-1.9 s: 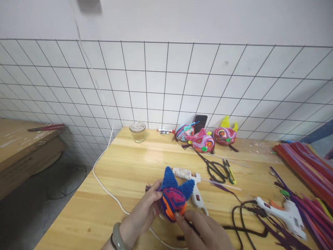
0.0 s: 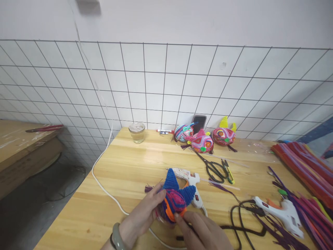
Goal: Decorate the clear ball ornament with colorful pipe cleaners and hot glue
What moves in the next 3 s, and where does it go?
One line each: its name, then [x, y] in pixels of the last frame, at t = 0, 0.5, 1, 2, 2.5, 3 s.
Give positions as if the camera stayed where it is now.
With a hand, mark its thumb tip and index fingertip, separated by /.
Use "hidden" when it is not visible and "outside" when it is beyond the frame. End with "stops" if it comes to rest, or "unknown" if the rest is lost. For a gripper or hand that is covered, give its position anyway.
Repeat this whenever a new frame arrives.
pipe-cleaner-covered ball ornament with blue ears: [174, 201] [174, 202] [175, 202] [173, 198] [172, 196] [161, 182]
left hand: [167, 189]/[174, 183] [172, 197]/[174, 186] [171, 194]/[175, 186] [176, 204]/[174, 184] [174, 201]/[172, 183] [159, 184]/[159, 173]

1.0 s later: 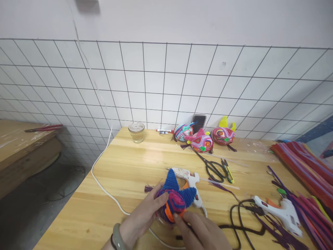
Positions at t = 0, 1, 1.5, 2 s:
pipe-cleaner-covered ball ornament with blue ears: [175, 201] [173, 198] [172, 196] [161, 182]
left hand: [170, 194]/[175, 186] [176, 203]/[174, 184] [174, 200]/[172, 183] [159, 183]/[158, 173]

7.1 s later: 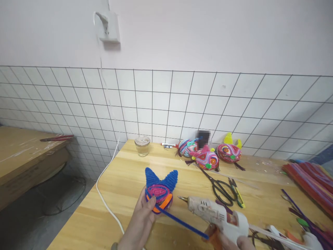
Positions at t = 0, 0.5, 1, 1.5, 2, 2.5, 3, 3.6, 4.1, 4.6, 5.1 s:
pipe-cleaner-covered ball ornament with blue ears: [159, 194] [158, 193] [166, 199] [172, 204] [175, 206] [176, 209] [177, 211] [179, 212] [179, 214] [180, 218] [179, 219]
blue pipe cleaner: [181, 222] [182, 216] [185, 227] [189, 216] [191, 213] [193, 215] [197, 220] [194, 219] [195, 221] [198, 226] [197, 227]
left hand: [154, 195]/[157, 185] [155, 193]/[158, 187] [165, 200]/[163, 189] [169, 206]/[170, 192] [173, 209]/[174, 195] [174, 210]/[176, 198] [173, 210]/[177, 200] [170, 206]/[178, 198] [179, 225]/[179, 200] [172, 208]/[177, 199] [172, 209]/[177, 200]

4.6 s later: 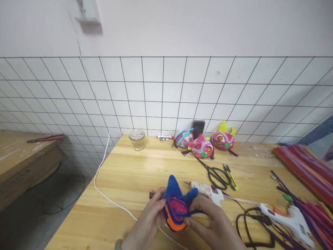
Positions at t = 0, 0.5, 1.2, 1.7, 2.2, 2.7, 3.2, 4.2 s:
blue pipe cleaner: [194, 212] [193, 214] [193, 213] [196, 212] [198, 214] [199, 213] stops

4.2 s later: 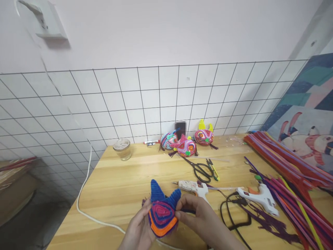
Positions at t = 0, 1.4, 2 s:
left hand: [152, 204]/[157, 196] [158, 209]/[164, 197] [159, 208]/[162, 196]

